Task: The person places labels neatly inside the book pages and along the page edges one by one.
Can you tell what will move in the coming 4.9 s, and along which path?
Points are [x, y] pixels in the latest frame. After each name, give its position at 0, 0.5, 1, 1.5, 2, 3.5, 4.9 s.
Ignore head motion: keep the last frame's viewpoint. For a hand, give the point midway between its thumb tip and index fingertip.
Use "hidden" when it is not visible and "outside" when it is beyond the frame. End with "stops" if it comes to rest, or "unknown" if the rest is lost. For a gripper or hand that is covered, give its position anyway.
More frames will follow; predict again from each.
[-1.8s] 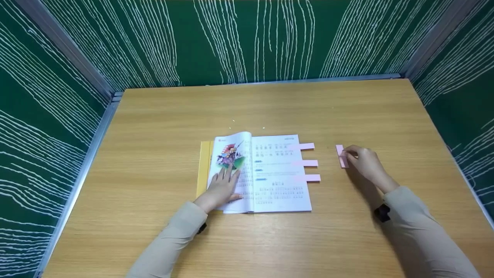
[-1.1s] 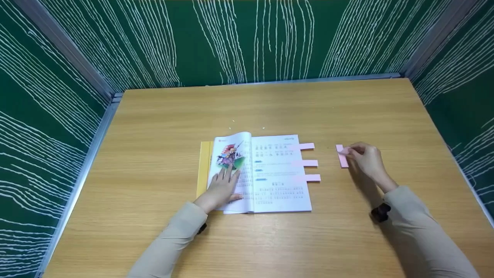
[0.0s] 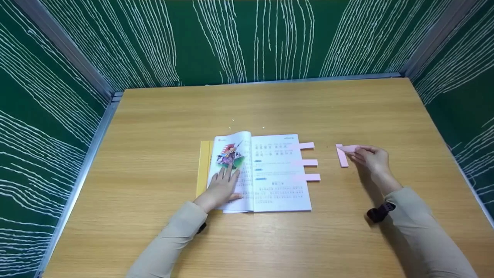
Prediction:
pink sticky label: [350, 148] [351, 147] [353, 146] [351, 146] [343, 149] [324, 163] [316, 180]
right hand: [366, 147] [369, 146] [372, 145] [369, 145] [363, 149] [346, 161] [336, 177]

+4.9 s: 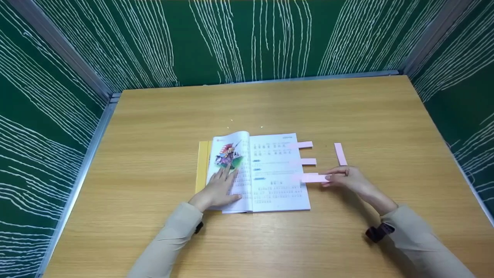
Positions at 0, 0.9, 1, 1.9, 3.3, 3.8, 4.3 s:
pink sticky label: [315, 178] [311, 185] stops
right hand: [335, 176] [329, 181] [329, 181] [326, 183] [325, 182] [313, 199] [311, 201]

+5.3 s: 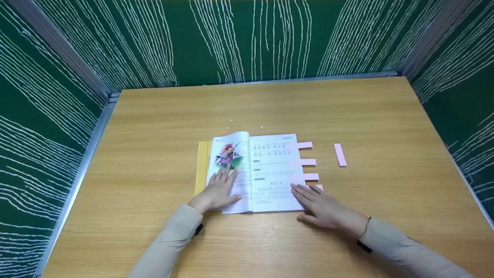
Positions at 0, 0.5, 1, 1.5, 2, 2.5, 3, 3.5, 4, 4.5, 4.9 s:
right hand: [303, 202] [305, 203] [308, 190] [305, 161] [301, 142] [298, 137] [298, 136] [299, 135] [299, 134] [300, 128] [307, 127]

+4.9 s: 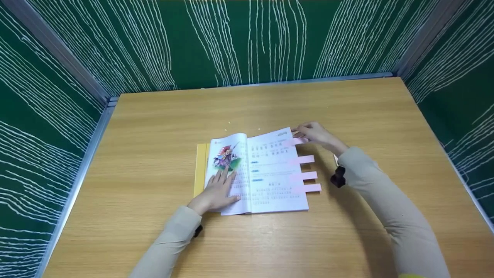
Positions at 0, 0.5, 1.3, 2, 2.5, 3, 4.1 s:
printed book page: [276, 171] [275, 169] [272, 167] [263, 165] [251, 165] [239, 164] [227, 168]
right hand: [304, 128] [305, 133] [295, 150] [278, 162] [265, 165] [260, 173] [255, 181]

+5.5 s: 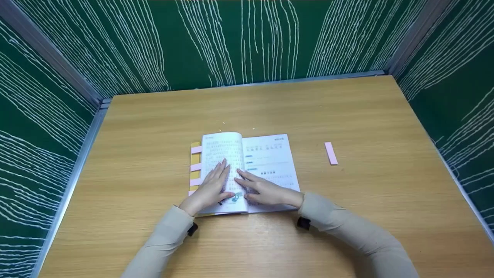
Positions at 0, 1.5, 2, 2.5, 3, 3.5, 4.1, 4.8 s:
right hand: [249, 186] [276, 172] [301, 158] [324, 151] [339, 152] [342, 154] stops

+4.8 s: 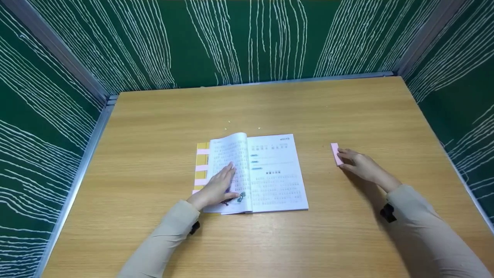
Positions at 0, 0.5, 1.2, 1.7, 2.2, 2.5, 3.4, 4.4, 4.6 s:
pink sticky label: [337, 154] [336, 154] [337, 147] [339, 146] [342, 146] [344, 144] [346, 143] [348, 136] [345, 136]
right hand: [348, 158] [348, 157] [350, 146] [354, 141] [359, 141] [360, 141] [367, 142] [369, 136] [366, 136]

